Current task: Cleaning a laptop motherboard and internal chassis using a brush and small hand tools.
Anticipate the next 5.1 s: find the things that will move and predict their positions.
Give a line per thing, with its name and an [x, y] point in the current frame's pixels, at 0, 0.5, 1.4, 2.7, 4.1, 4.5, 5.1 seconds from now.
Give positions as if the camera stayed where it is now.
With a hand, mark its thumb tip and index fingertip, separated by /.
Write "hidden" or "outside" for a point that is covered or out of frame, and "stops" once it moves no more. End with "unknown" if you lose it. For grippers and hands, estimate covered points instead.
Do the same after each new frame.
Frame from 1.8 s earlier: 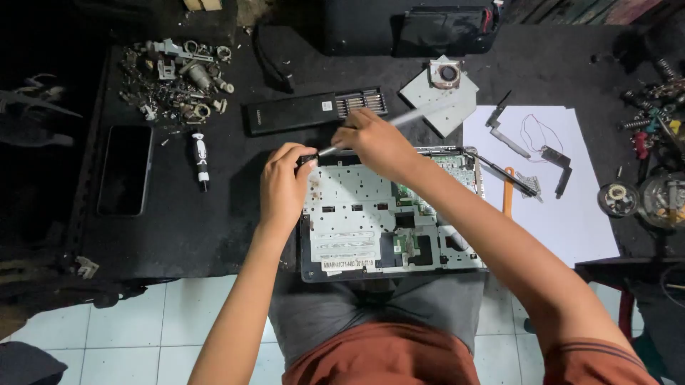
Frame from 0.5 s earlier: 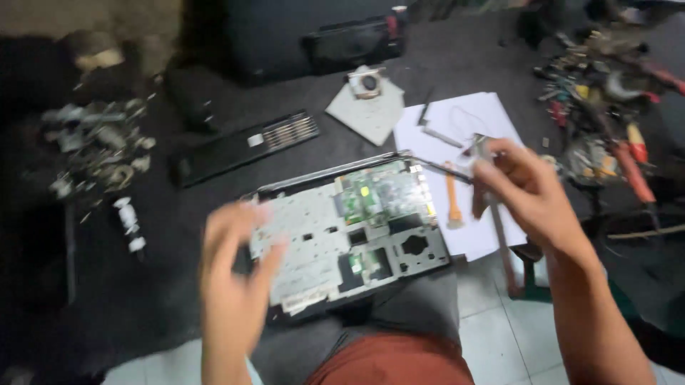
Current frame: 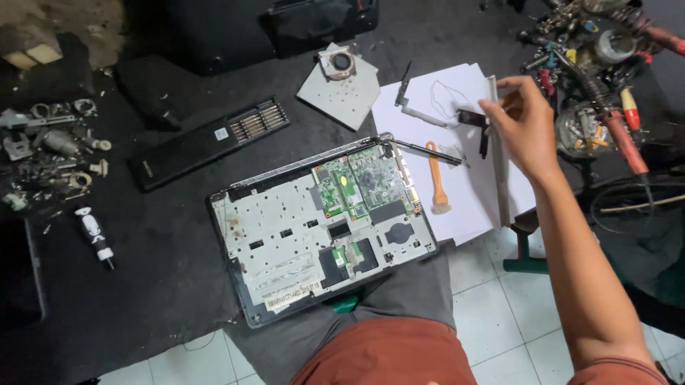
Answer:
long silver hinge cover strip: [499, 151] [486, 136] stops
dark slim precision screwdriver: [426, 151] [426, 151] [462, 152] [441, 203] [412, 162] stops
small orange-handled brush: [437, 179] [437, 179] [437, 179] [437, 179] [433, 171] [432, 161] [360, 189]
green laptop motherboard: [359, 184] [359, 184] [359, 184] [355, 193] [338, 199] stops
right hand: [482, 103]/[494, 90] [477, 96]/[491, 77] [484, 163]/[483, 159] [405, 234]/[411, 210] [432, 173]/[449, 177] [423, 169]/[427, 170] [358, 196]/[356, 198]

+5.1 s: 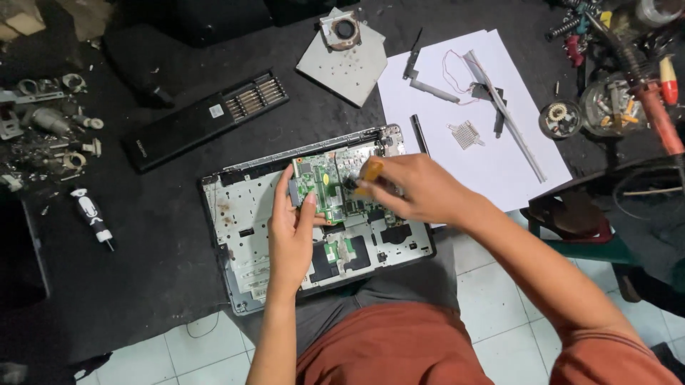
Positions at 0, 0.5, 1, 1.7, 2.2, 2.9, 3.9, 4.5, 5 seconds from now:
small orange-handled brush: [367, 173] [363, 167] [357, 174] [300, 206] [354, 143] [368, 160] [334, 155] [327, 185] [330, 171]
left hand: [313, 197]/[289, 165] [311, 196]/[288, 164] [305, 196]/[288, 166] [262, 208]/[286, 173] [290, 193]/[286, 169] [297, 167]/[295, 162] [298, 185]/[288, 157] [281, 181]/[287, 154] [281, 181]/[287, 153]
right hand: [365, 181]/[363, 183] [360, 178]/[359, 178] [359, 181]/[354, 183] [302, 212]/[302, 215] [350, 139]/[347, 141] [353, 154]/[352, 158] [325, 156]/[321, 162] [318, 174]/[320, 185] [324, 170]/[322, 175]

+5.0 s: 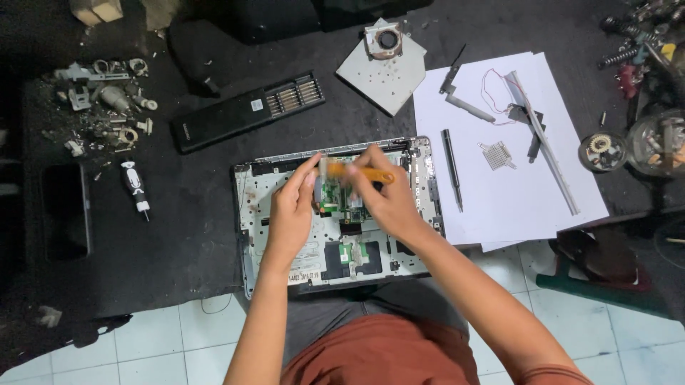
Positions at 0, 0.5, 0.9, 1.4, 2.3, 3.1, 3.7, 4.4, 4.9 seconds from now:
small orange-handled brush: [356, 172] [358, 173] [360, 199] [369, 196] [430, 175] [448, 226] [443, 234] [353, 176] [355, 152]
right hand: [351, 171]/[348, 176] [350, 169]/[348, 182] [350, 173]/[354, 192] [362, 172]/[365, 190] [415, 163]/[415, 186] [444, 203]/[444, 228] [430, 220]/[432, 239] [345, 150]/[347, 168] [340, 141]/[347, 159]

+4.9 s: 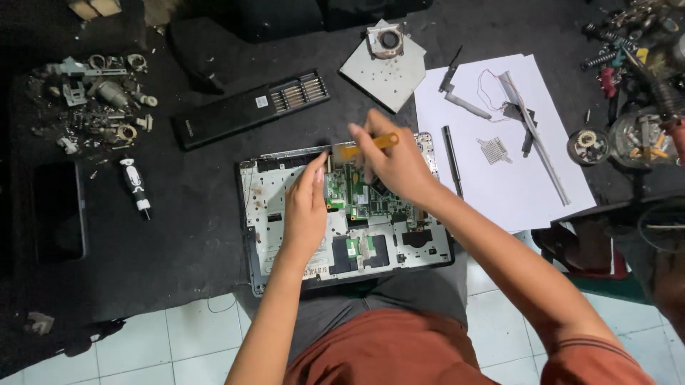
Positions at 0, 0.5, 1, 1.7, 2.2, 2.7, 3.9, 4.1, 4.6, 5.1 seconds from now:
small orange-handled brush: [366, 148] [358, 158] [369, 179] [390, 152] [410, 163] [433, 170] [467, 215] [470, 225] [464, 210] [440, 205]
left hand: [316, 177]/[325, 155] [314, 180]/[324, 156] [316, 178]/[328, 150] [319, 174]/[328, 148] [322, 173]/[329, 149] [336, 175]/[329, 151] stops
right hand: [353, 137]/[358, 155] [344, 148]/[349, 165] [353, 168]/[360, 183] [378, 145]/[380, 161] [399, 154]/[402, 168] [424, 156]/[428, 173] [463, 194]/[462, 219] [470, 200]/[465, 228] [459, 190]/[454, 214] [428, 190]/[422, 212]

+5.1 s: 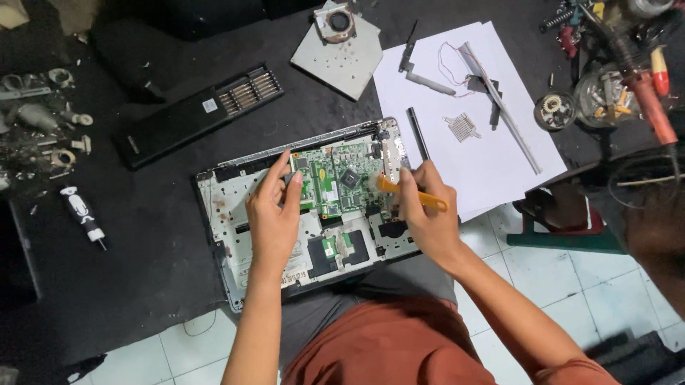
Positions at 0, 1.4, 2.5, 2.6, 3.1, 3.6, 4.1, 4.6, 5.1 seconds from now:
small orange-handled brush: [410, 194] [349, 155] [324, 150] [318, 177] [332, 185] [363, 181] [383, 171] [423, 154] [384, 174]
left hand: [296, 177]/[286, 153] [292, 177]/[284, 151] [279, 185]/[281, 157] [280, 184]/[282, 157] [281, 179]/[284, 158] [281, 178]/[284, 159] [284, 176]/[282, 156] [297, 177]/[277, 153] [299, 178]/[278, 154]
right hand: [396, 180]/[393, 203] [336, 143]/[343, 161] [305, 142]/[311, 162] [306, 152]/[313, 173] [321, 159]/[325, 178] [352, 152]/[356, 174] [373, 153]/[381, 173] [413, 128]/[418, 153] [371, 145]/[374, 171]

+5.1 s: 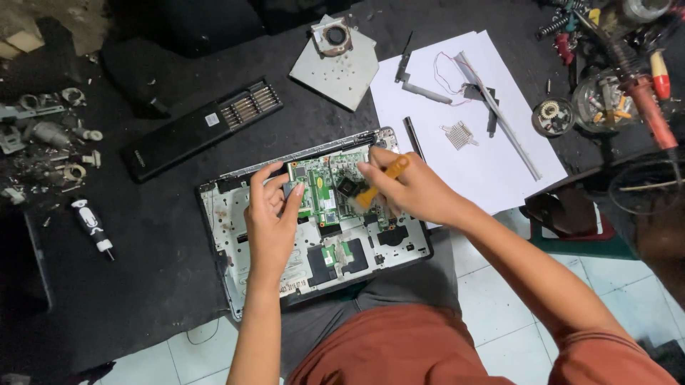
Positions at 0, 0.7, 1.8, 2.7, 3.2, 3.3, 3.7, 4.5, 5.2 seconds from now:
small orange-handled brush: [380, 183] [336, 181] [453, 272] [441, 292] stops
left hand: [297, 188]/[277, 165] [297, 188]/[276, 165] [289, 181]/[277, 167] [297, 180]/[283, 170] [296, 183]/[290, 182] [296, 183]/[290, 181] [297, 180]/[289, 166] stops
right hand: [366, 155]/[371, 180] [322, 160]/[326, 177] [435, 253]/[443, 268] [423, 276]/[438, 294] stops

